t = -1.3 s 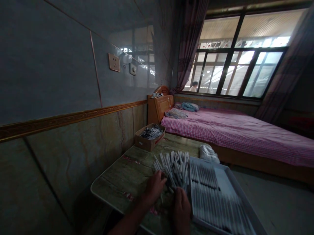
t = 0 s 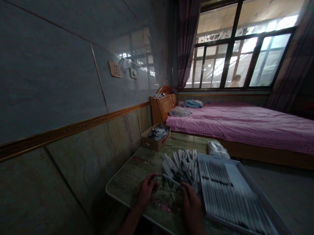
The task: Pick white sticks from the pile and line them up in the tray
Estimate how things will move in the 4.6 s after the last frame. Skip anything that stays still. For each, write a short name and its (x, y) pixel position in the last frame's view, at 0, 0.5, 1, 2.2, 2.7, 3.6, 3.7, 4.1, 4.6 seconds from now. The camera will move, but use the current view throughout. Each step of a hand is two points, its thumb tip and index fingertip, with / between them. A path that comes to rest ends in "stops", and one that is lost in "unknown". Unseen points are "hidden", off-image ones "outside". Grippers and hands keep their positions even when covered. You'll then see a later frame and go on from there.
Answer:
white stick-shaped pen: (172, 181) (168, 184) (167, 184) (167, 184) (167, 187) (161, 185) (162, 186) (178, 188) (207, 167)
left hand: (158, 177)/(158, 176) (159, 181)/(160, 179) (158, 181)/(157, 181) (155, 181)/(154, 179) (155, 181)/(154, 181) (155, 180)/(153, 179) (156, 182)/(153, 180) (155, 180)/(155, 175) (156, 182)/(156, 179)
right hand: (183, 188)/(180, 185) (180, 189)/(176, 188) (180, 190)/(176, 188) (182, 191)/(177, 186) (179, 193)/(176, 192) (176, 189)/(170, 186) (176, 193)/(171, 192) (187, 194)/(182, 197) (208, 173)/(205, 177)

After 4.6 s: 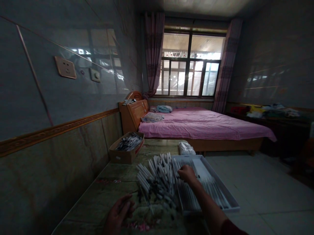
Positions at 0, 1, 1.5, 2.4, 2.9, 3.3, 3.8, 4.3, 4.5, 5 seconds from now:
white stick-shaped pen: (180, 168) (196, 169) (196, 169) hidden hidden hidden hidden hidden hidden hidden
left hand: (131, 202)/(130, 198) (131, 202)/(129, 198) (131, 202)/(129, 199) (135, 203)/(134, 201) (134, 204)/(134, 201) (124, 206)/(128, 198) (125, 205)/(130, 191) (140, 194)/(139, 182) (137, 188)/(142, 181) (140, 182)/(143, 183)
right hand: (181, 173)/(179, 177) (200, 172)/(198, 170) (198, 172)/(198, 170) (158, 208)/(156, 207) (153, 212)/(153, 210) (156, 212)/(155, 214) (155, 213)/(157, 217) (157, 210)/(157, 214) (158, 207)/(157, 212) (159, 208)/(158, 210)

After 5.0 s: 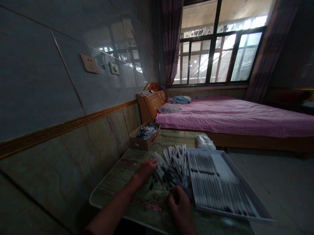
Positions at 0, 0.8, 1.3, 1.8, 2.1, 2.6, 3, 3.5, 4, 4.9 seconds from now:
white stick-shaped pen: (154, 163) (140, 164) (146, 174) (140, 179) (140, 179) (136, 181) (143, 188) (141, 185) (143, 183) (145, 186)
thin dark pen refill: (165, 188) (164, 187) (163, 190) (158, 194) (158, 195) (153, 193) hidden hidden hidden hidden
left hand: (155, 168)/(158, 169) (144, 167)/(143, 165) (148, 176)/(147, 174) (141, 180)/(141, 176) (142, 179)/(140, 178) (140, 182)/(139, 182) (141, 185)/(142, 185) (139, 183)/(137, 184) (143, 186)/(140, 184) (144, 186)/(142, 185)
right hand: (171, 194)/(170, 196) (170, 197)/(169, 198) (169, 198)/(169, 200) (163, 202)/(165, 207) (164, 203)/(165, 208) (161, 202)/(157, 202) (151, 188)/(152, 188) (154, 190)/(150, 192) (156, 185)/(155, 184) (155, 187)/(153, 187)

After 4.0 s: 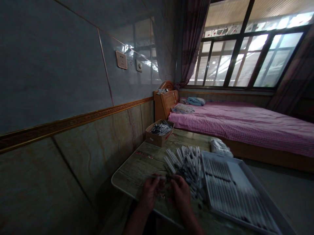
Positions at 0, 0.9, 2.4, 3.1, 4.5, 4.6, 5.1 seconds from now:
white stick-shaped pen: (160, 176) (161, 178) (162, 181) (159, 176) hidden hidden (177, 181)
left hand: (160, 177)/(157, 176) (162, 178)/(159, 177) (165, 181)/(161, 180) (166, 182)/(163, 182) (191, 192)/(193, 195) (192, 192)/(194, 195) (161, 171)/(159, 168)
right hand: (172, 180)/(170, 178) (171, 182)/(168, 181) (170, 181)/(168, 190) (169, 181)/(165, 193) (206, 194)/(199, 204) (206, 194)/(200, 205) (186, 192)/(181, 193)

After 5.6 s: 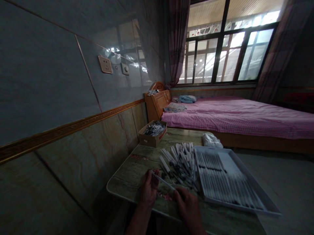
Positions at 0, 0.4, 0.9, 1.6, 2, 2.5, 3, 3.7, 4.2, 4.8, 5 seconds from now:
white stick-shaped pen: (164, 182) (166, 181) (167, 181) (167, 181) (164, 181) (168, 182) (167, 183) hidden hidden (223, 162) (222, 161)
left hand: (152, 172)/(151, 171) (153, 171)/(151, 172) (156, 172)/(153, 168) (157, 174)/(156, 172) (156, 171)/(154, 170) (159, 169)/(159, 168) (159, 171)/(159, 168) (163, 175)/(163, 173) (163, 175)/(164, 174) stops
right hand: (175, 190)/(172, 192) (176, 191)/(172, 192) (177, 190)/(175, 188) (177, 190)/(174, 189) (175, 193)/(171, 187) (175, 190)/(171, 192) (179, 196)/(177, 195) unknown

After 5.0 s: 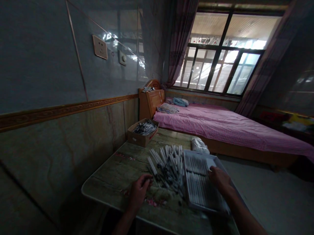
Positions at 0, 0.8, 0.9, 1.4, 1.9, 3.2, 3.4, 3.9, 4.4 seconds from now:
white stick-shaped pen: hidden (151, 166) (151, 166) (154, 169) (153, 163) (137, 173) (136, 173) (134, 179) (146, 191)
thin dark pen refill: hidden hidden hidden (166, 181) (159, 185) (157, 187) (156, 188) (149, 194) hidden
left hand: (150, 180)/(152, 178) (149, 180)/(151, 178) (149, 180)/(151, 177) (150, 168)/(157, 167) (152, 165)/(155, 169) (135, 170)/(135, 171) (135, 170)/(135, 171) (138, 173)/(133, 175) (145, 183)/(144, 185)
right hand: (210, 171)/(209, 172) (175, 186)/(171, 184) (175, 186)/(170, 185) (170, 188)/(167, 189) (163, 195)/(161, 192) (162, 198)/(158, 194) (161, 198)/(157, 196) (158, 205)/(152, 203) (151, 194)/(151, 192)

